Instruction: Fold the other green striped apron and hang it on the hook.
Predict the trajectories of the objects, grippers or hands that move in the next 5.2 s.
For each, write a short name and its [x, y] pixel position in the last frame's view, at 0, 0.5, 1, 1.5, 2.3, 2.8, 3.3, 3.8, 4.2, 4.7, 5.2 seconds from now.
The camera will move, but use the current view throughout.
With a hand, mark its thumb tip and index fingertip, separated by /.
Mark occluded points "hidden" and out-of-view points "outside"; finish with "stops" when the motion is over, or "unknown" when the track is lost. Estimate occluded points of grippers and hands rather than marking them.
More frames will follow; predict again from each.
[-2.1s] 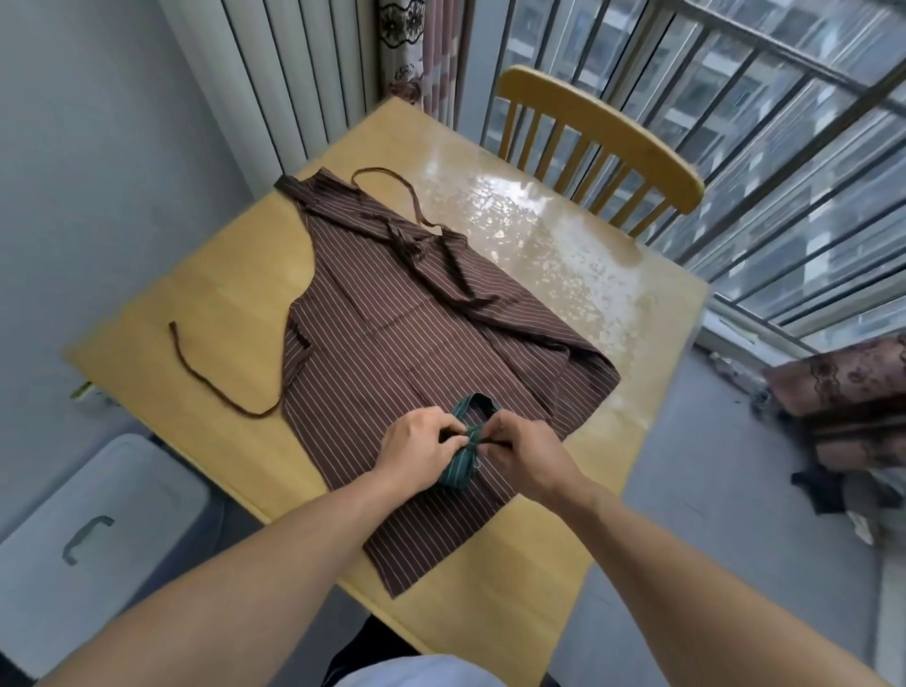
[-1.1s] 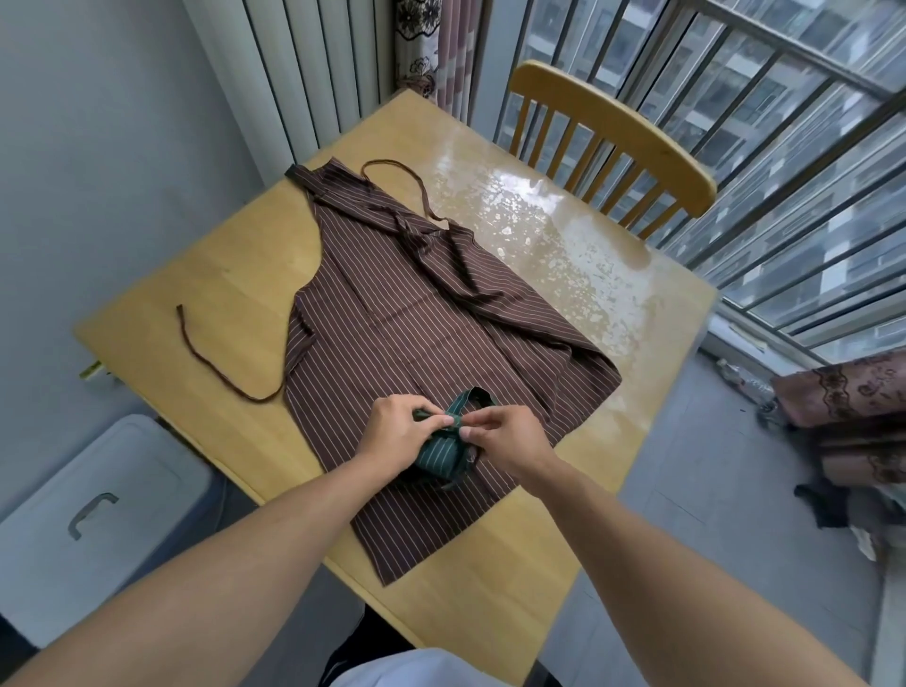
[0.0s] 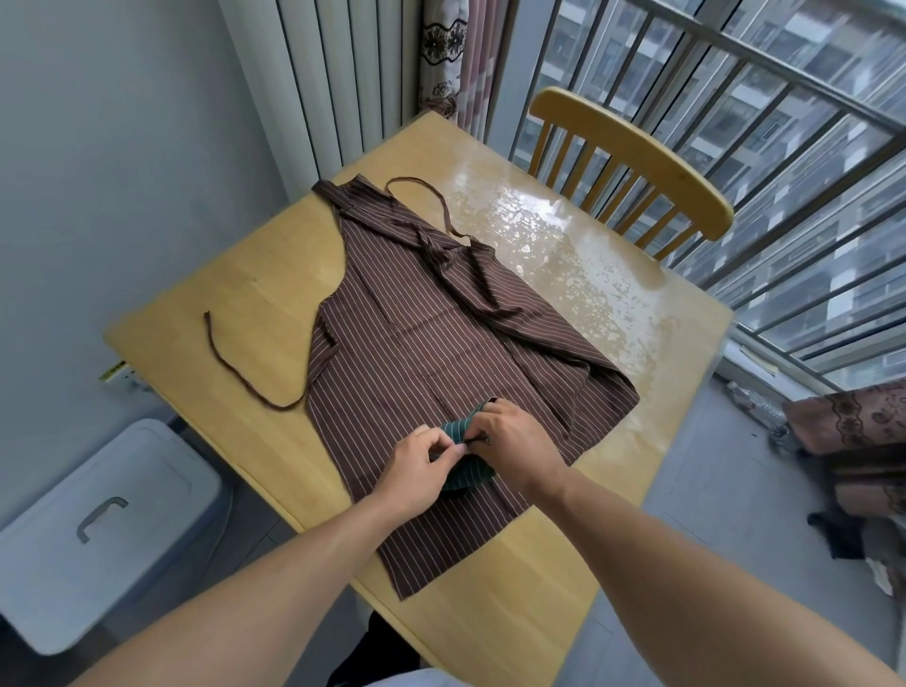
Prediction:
left hand: [461, 442]/[456, 456] [453, 438]/[452, 453] [459, 443]/[456, 455] [449, 447]/[445, 460] [432, 448]/[426, 462] [481, 435]/[475, 444] [465, 446]/[473, 440] [467, 450]/[460, 439] [465, 454]/[456, 444] [462, 453]/[453, 447] [463, 457]/[473, 454]
right hand: [465, 441]/[469, 436] [468, 458]/[472, 452] [494, 444]/[482, 443] [489, 437]/[505, 443] [521, 447]/[532, 459] [493, 433]/[512, 445] [477, 447]/[468, 442] [475, 444]/[474, 436] [471, 444]/[470, 440] [481, 450]/[477, 454] [470, 454]/[465, 462]

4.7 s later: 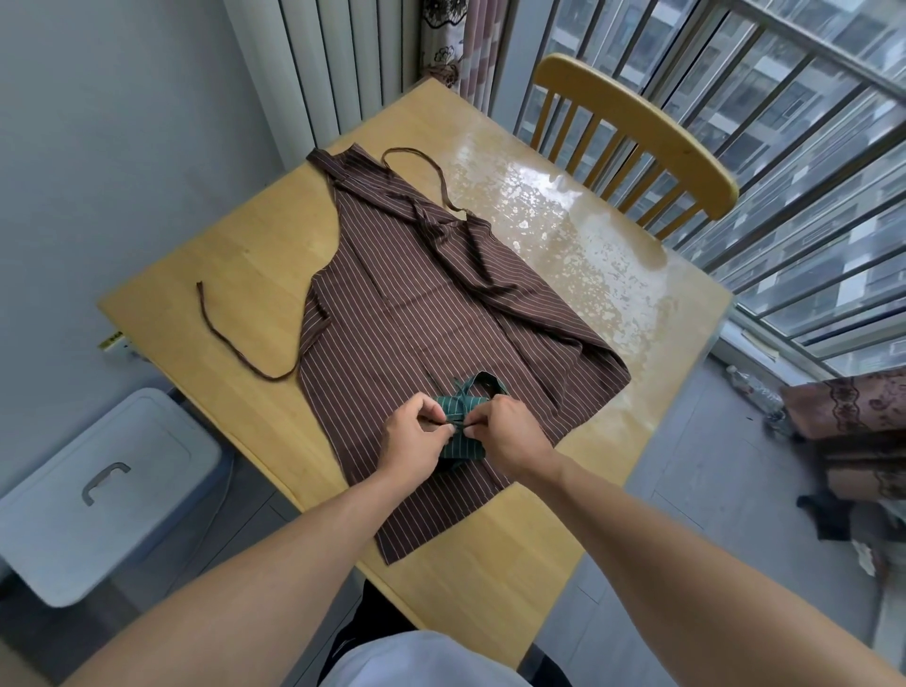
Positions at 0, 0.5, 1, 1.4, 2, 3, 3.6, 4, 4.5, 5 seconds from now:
green striped apron: [459, 428] [450, 414] [455, 428] [455, 432] [499, 405] outside outside outside hidden hidden
left hand: [450, 427]/[441, 421] [450, 431]/[461, 429] [428, 438]/[430, 433] [422, 437]/[424, 432] [512, 390]/[467, 386] outside outside unknown
right hand: [469, 425]/[465, 428] [457, 428]/[452, 435] [493, 431]/[486, 432] [498, 436]/[494, 432] [506, 427]/[525, 390] outside unknown

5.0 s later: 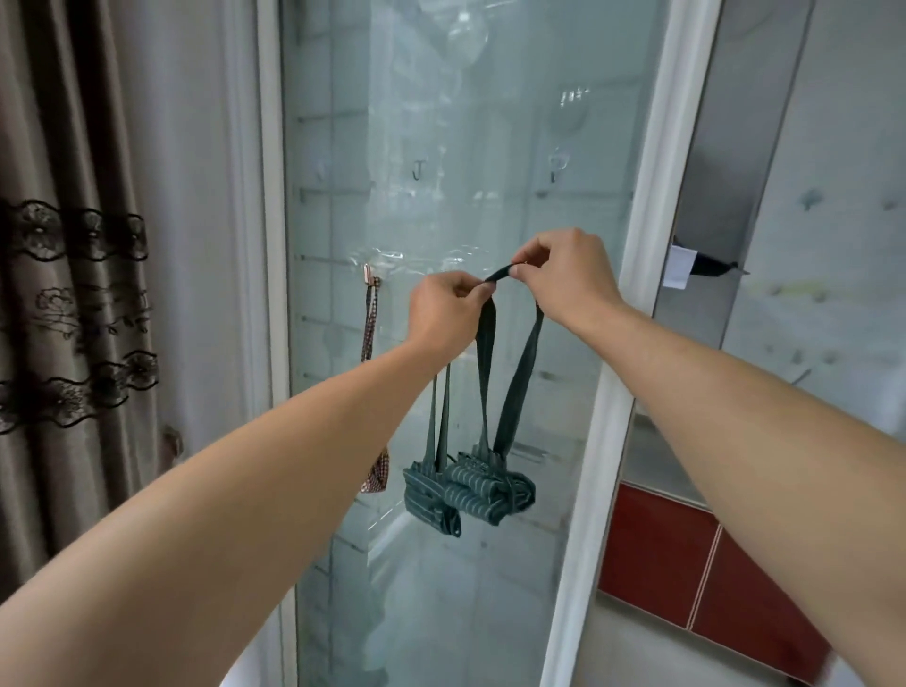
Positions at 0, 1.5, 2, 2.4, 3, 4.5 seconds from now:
green striped apron: [491, 486] [501, 430] [491, 439] [489, 421] [483, 420] [504, 398]
left hand: [489, 283]/[492, 292] [525, 401]/[504, 397] [499, 431]/[486, 426] [481, 441]/[483, 398] [491, 437]/[474, 404] [506, 406]/[506, 387]
right hand: [514, 265]/[513, 265] [516, 395]/[523, 406] [499, 409]/[513, 397] [488, 418]/[510, 388] [495, 413]/[514, 393] [567, 121]/[555, 122]

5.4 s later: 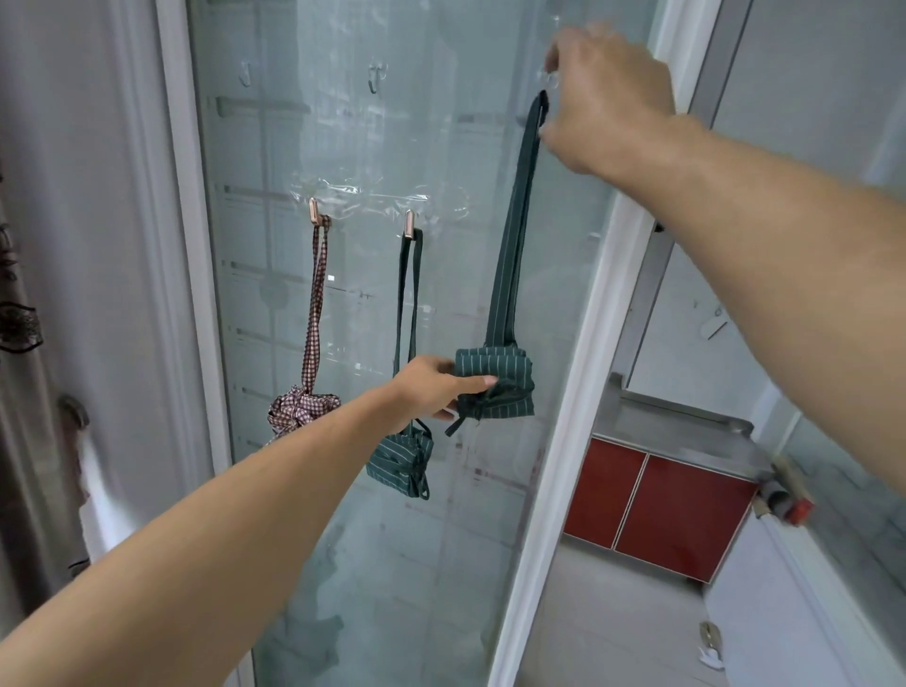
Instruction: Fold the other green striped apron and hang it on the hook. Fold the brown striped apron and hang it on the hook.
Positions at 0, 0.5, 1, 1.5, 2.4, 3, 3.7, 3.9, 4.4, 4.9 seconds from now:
green striped apron: [495, 381] [496, 386] [493, 390] [498, 396] [472, 443] hidden hidden hidden hidden hidden
left hand: [495, 375]/[475, 375] [478, 390]/[482, 383] [478, 382]/[471, 397] [471, 404]/[456, 387] outside unknown
right hand: [572, 123]/[569, 84] [503, 392]/[532, 368] [491, 387]/[534, 384] [495, 372]/[536, 366] outside unknown

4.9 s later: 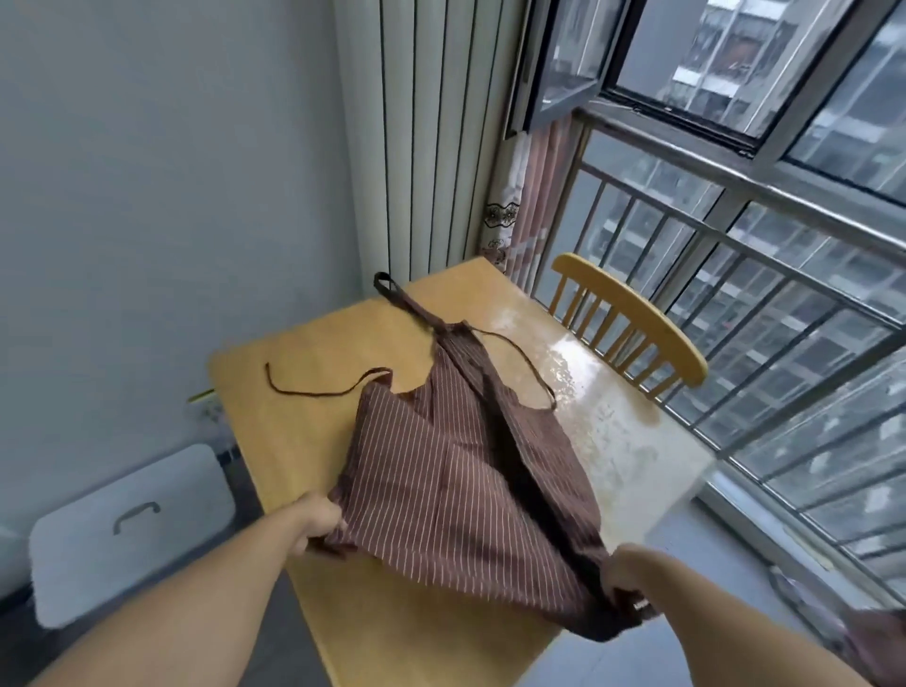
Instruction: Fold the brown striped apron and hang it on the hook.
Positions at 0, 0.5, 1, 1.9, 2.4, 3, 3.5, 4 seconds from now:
brown striped apron: [467, 475] [450, 446] [444, 446] [461, 434] [484, 422] [477, 259] [487, 455] [427, 453]
left hand: [335, 520]/[337, 528] [346, 464]/[347, 467] [325, 520]/[327, 526] [301, 473]/[313, 476] [346, 340]/[356, 345] [292, 310]/[294, 315] [335, 540]/[320, 535] [372, 455]/[374, 480]
right hand: [611, 577]/[606, 575] [577, 452]/[586, 460] [523, 483]/[519, 494] [626, 497]/[631, 522] [629, 331]/[624, 344] [662, 356]/[658, 359] [677, 476]/[661, 474] [415, 487]/[400, 463]

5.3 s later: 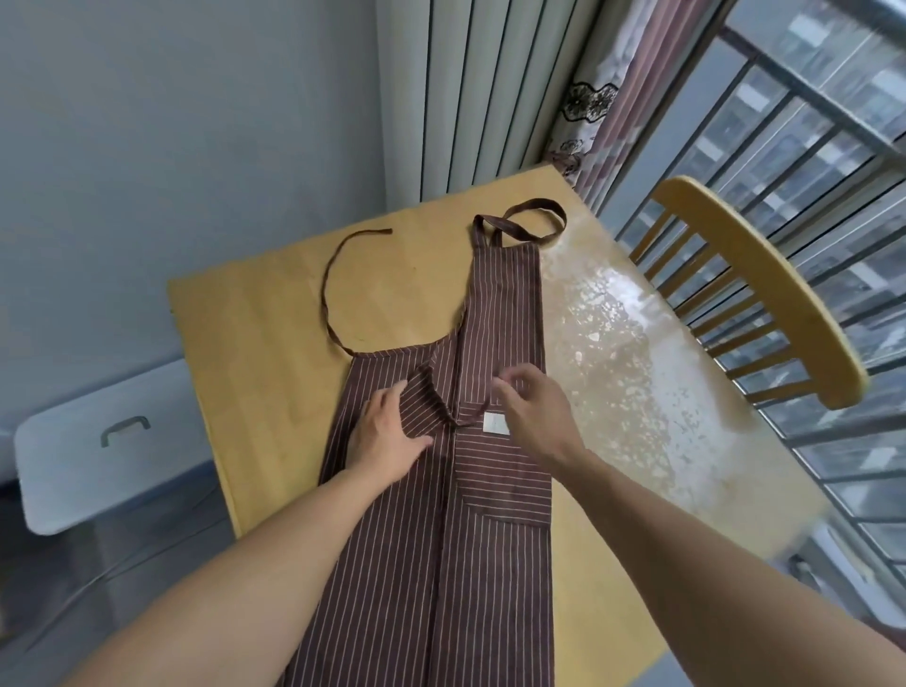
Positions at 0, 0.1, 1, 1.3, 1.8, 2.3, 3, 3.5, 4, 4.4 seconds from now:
brown striped apron: [453, 475] [453, 472] [449, 486] [442, 499] [383, 475] [400, 482] [469, 488] [464, 470] [454, 466] [470, 487]
left hand: [434, 436]/[400, 377] [447, 413]/[401, 373] [435, 490]/[429, 422] [443, 558]/[454, 487] [368, 472]/[357, 471] [369, 518]/[354, 512] [454, 303]/[435, 324] [451, 297]/[446, 289] [362, 270]/[333, 242] [439, 408]/[427, 369]
right hand: [498, 375]/[495, 384] [425, 337]/[420, 341] [511, 554]/[523, 536] [503, 584]/[505, 528] [297, 645]/[315, 584] [415, 631]/[422, 633] [528, 606]/[543, 594] [527, 615]/[542, 601] [525, 622]/[546, 616] [524, 610]/[545, 615]

